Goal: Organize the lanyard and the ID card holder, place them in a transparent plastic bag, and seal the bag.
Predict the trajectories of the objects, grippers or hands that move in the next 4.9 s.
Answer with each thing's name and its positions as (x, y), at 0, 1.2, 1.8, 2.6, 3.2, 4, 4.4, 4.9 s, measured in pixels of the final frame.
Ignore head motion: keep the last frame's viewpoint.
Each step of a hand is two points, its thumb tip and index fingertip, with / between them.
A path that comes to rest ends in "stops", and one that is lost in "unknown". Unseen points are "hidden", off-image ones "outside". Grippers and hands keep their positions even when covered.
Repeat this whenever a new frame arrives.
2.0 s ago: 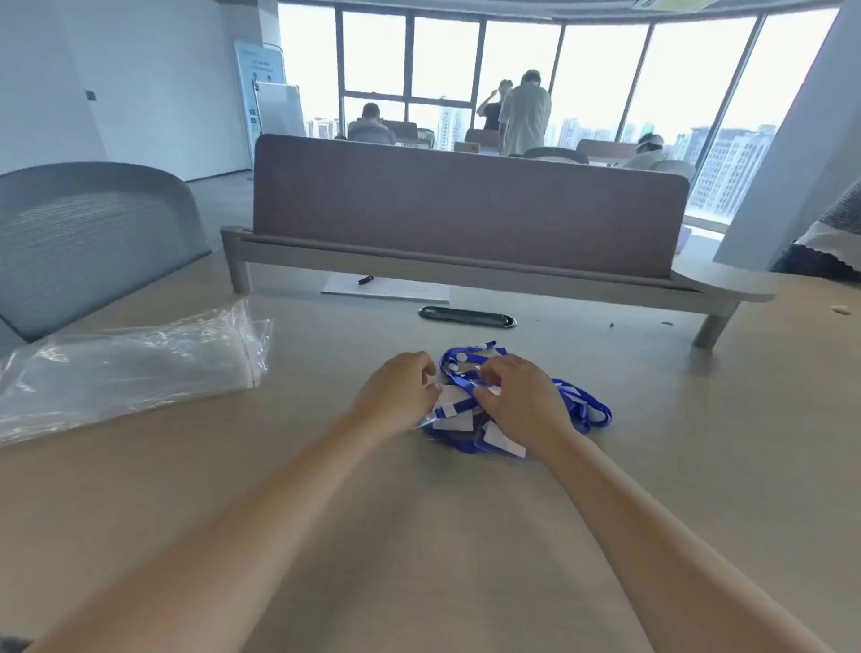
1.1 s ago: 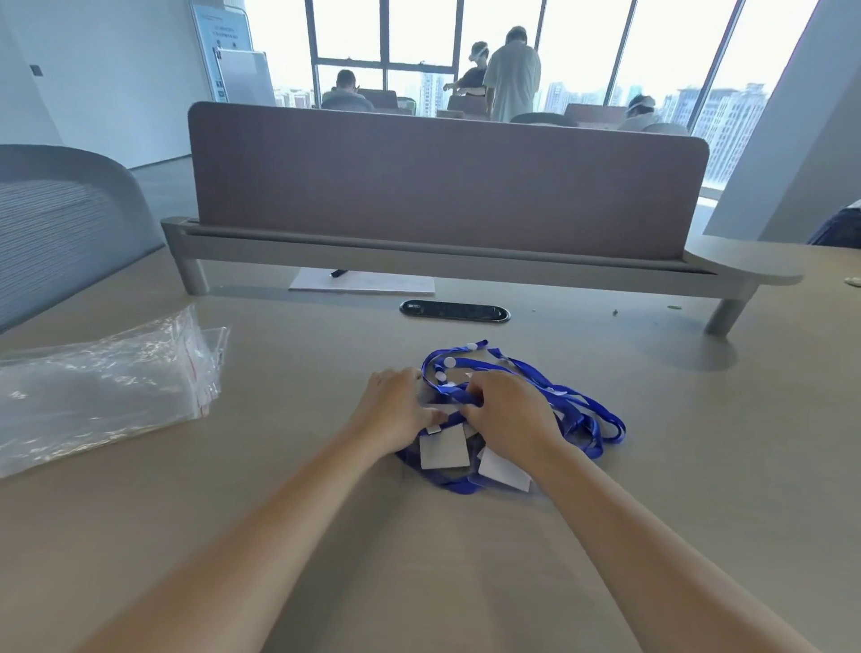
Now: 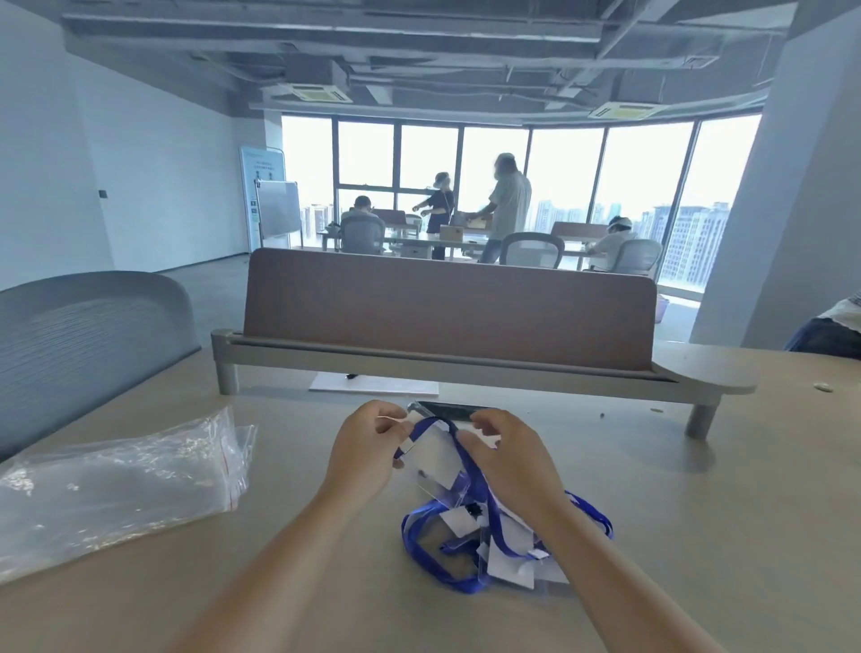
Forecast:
clear ID card holder: (433, 451) (427, 459) (443, 468) (368, 427) (432, 458) (406, 406) (391, 420) (256, 490)
blue lanyard: (455, 444) (446, 459) (416, 477) (388, 468) (410, 451) (391, 411) (379, 433) (258, 469)
left hand: (407, 414)/(404, 412) (409, 438)/(408, 431) (419, 449)/(411, 436) (352, 417)/(356, 417) (399, 438)/(399, 437) (373, 415)/(375, 419) (365, 437)/(349, 419) (247, 464)/(234, 454)
right hand: (462, 427)/(472, 414) (461, 417)/(445, 420) (452, 418)/(448, 419) (417, 499)/(423, 504) (446, 419)/(438, 419) (394, 442)/(403, 433) (395, 450)/(403, 437) (277, 483)/(285, 463)

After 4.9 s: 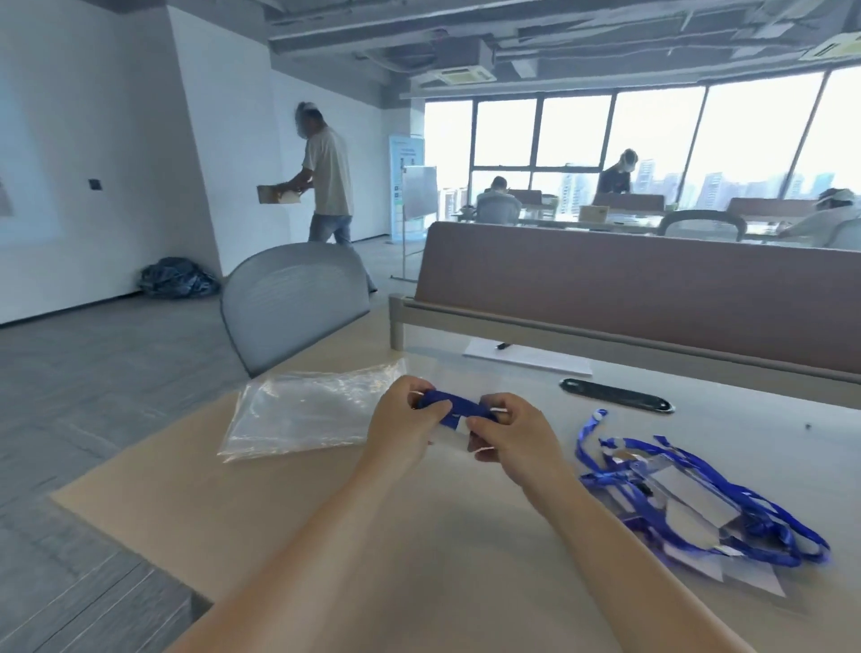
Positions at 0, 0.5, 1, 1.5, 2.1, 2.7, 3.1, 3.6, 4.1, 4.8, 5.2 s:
clear ID card holder: (452, 423) (406, 387) (443, 386) (446, 399) (491, 424) (498, 419) (486, 433) (464, 441) (466, 466) (473, 460) (475, 451)
blue lanyard: (455, 405) (409, 373) (441, 385) (446, 388) (488, 413) (498, 418) (494, 423) (478, 434) (479, 458) (482, 462) (487, 453)
transparent zip bag: (316, 409) (316, 409) (318, 415) (322, 413) (383, 443) (411, 446) (434, 445) (454, 445) (468, 454) (488, 436) (492, 429)
left hand: (446, 400)/(435, 390) (377, 371)/(376, 363) (402, 402)/(408, 402) (405, 400)/(415, 395) (448, 421)/(454, 412) (476, 414)/(486, 414) (480, 417)/(490, 419) (463, 406)/(479, 402) (485, 421)/(491, 424) (444, 415)/(442, 425) (449, 400)/(451, 407)
right hand: (470, 420)/(475, 405) (423, 378)/(428, 368) (456, 385)/(460, 377) (465, 387)/(470, 379) (504, 412)/(510, 405) (497, 422)/(501, 424) (495, 426)/(500, 422) (512, 408)/(499, 399) (511, 416)/(501, 419) (535, 409)/(547, 434) (555, 414)/(555, 419)

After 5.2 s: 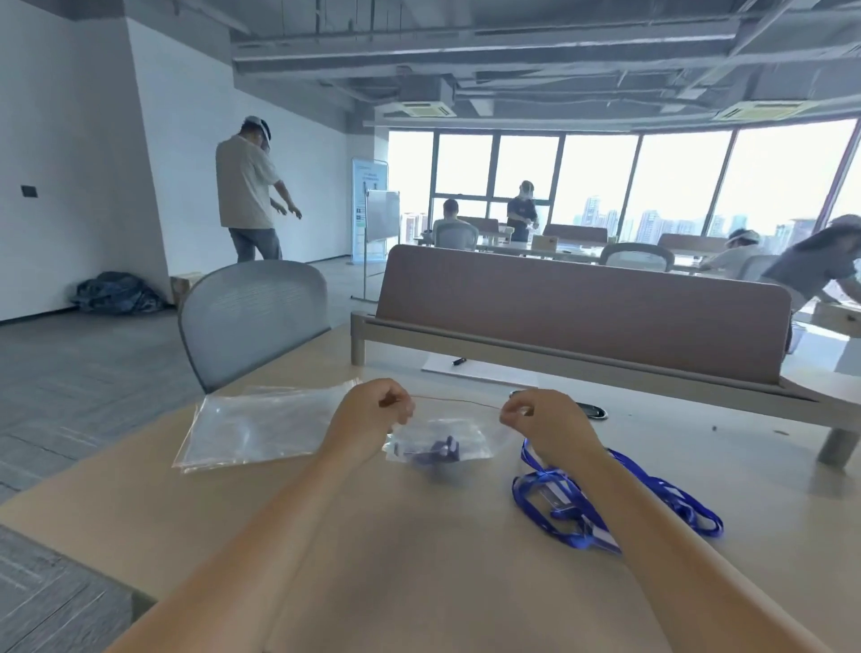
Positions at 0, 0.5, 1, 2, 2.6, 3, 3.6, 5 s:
clear ID card holder: (430, 450) (430, 453) (425, 459) (424, 458) (429, 460) (428, 460) (424, 457) (446, 464)
blue lanyard: (441, 451) (440, 455) (438, 461) (440, 460) (439, 463) (438, 463) (438, 460) (442, 469)
transparent zip bag: (447, 432) (438, 440) (436, 452) (440, 452) (442, 455) (443, 454) (437, 445) (452, 449)
left hand: (407, 404)/(409, 410) (422, 417)/(420, 416) (412, 419)/(416, 422) (408, 417)/(414, 421) (409, 423)/(413, 423) (409, 421)/(417, 425) (392, 410)/(402, 416) (433, 419)/(440, 428)
right hand: (501, 415)/(501, 419) (445, 410)/(445, 408) (428, 417)/(430, 418) (429, 416)/(430, 422) (429, 420)/(428, 424) (429, 419)/(427, 421) (450, 418)/(451, 424) (471, 430)/(470, 433)

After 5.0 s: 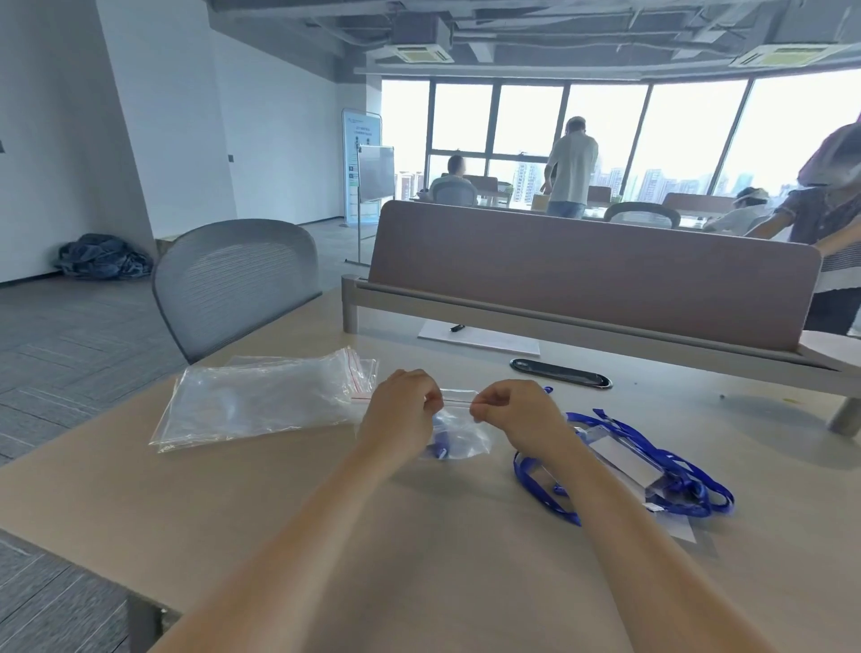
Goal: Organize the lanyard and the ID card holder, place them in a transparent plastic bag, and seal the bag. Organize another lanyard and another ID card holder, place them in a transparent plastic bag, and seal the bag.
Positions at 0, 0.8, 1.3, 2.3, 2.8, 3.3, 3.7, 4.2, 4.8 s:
clear ID card holder: (444, 442) (458, 441) (446, 435) (509, 436) (856, 553) outside outside stops
blue lanyard: (440, 446) (454, 447) (447, 438) (530, 431) outside outside outside stops
transparent zip bag: (451, 424) (471, 425) (459, 419) (546, 353) outside outside outside stops
left hand: (430, 393)/(438, 403) (460, 398)/(465, 404) (455, 388)/(458, 392) (480, 247)/(482, 250) (822, 308)/(821, 314) outside outside/(855, 385) (734, 410)/(743, 420) (600, 419)/(608, 429)
right hand: (472, 406)/(470, 409) (504, 407)/(502, 409) (497, 392)/(492, 401) (657, 245)/(649, 254) outside outside outside (777, 440)/(778, 430) (631, 448)/(634, 441)

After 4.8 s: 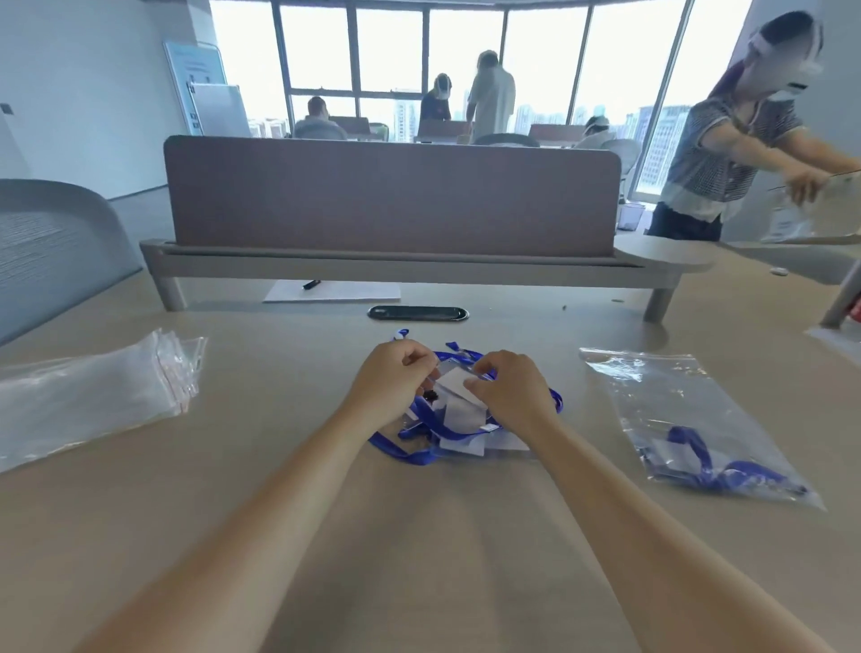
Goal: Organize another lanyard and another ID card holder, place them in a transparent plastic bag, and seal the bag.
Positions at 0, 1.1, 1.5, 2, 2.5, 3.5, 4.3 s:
clear ID card holder: (455, 384) (453, 361) (436, 351) (453, 356) (439, 343) (426, 334) (360, 317)
blue lanyard: hidden hidden (480, 374) (499, 390) (471, 380) (403, 345) (336, 324)
left hand: (427, 354)/(437, 362) (430, 334)/(416, 328) (404, 339)/(404, 327) (424, 351)/(426, 335) (412, 338)/(416, 325) (401, 318)/(395, 323) (322, 293)/(326, 292)
right hand: (467, 375)/(472, 367) (449, 387)/(463, 328) (498, 367)/(495, 339) (490, 423)/(487, 413) (492, 386)/(491, 392) (462, 300)/(473, 299) (401, 344)/(394, 344)

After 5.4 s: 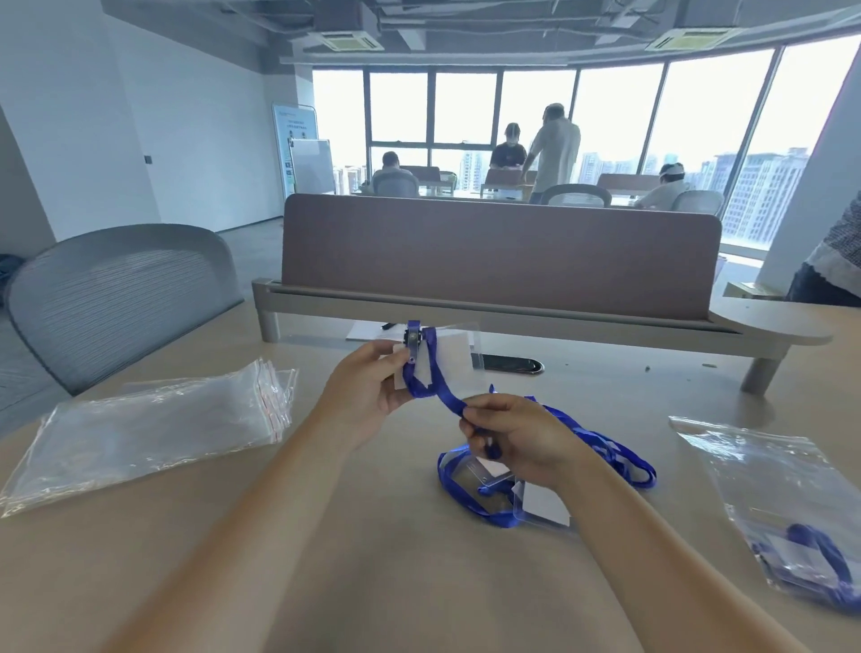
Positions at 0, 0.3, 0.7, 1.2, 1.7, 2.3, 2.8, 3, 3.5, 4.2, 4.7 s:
clear ID card holder: (447, 361) (471, 432) (470, 444) (437, 459) (338, 444) (314, 414) (329, 436) (344, 448) (337, 441) (362, 426) (374, 418)
blue lanyard: (430, 370) (452, 427) (450, 431) (410, 437) (310, 435) (298, 394) (312, 416) (328, 427) (323, 421) (355, 405) (374, 395)
transparent zip bag: (151, 431) (151, 431) (151, 431) (151, 431) (151, 431) (148, 428) (157, 444) (163, 446) (172, 442) (222, 438) (276, 443)
left hand: (408, 351)/(413, 348) (442, 397)/(445, 394) (442, 403)/(442, 401) (409, 405)/(398, 404) (289, 426)/(293, 413) (253, 403)/(262, 391) (264, 433)/(272, 432) (281, 443)/(281, 437) (292, 441)/(271, 429) (305, 412)/(307, 415) (351, 400)/(356, 402)
right hand: (464, 416)/(452, 418) (481, 409)/(474, 407) (471, 384)/(468, 396) (422, 398)/(425, 396) (320, 400)/(329, 401) (308, 370)/(316, 371) (324, 389)/(333, 391) (339, 399)/(349, 403) (338, 393)/(345, 399) (372, 385)/(379, 395) (385, 374)/(392, 386)

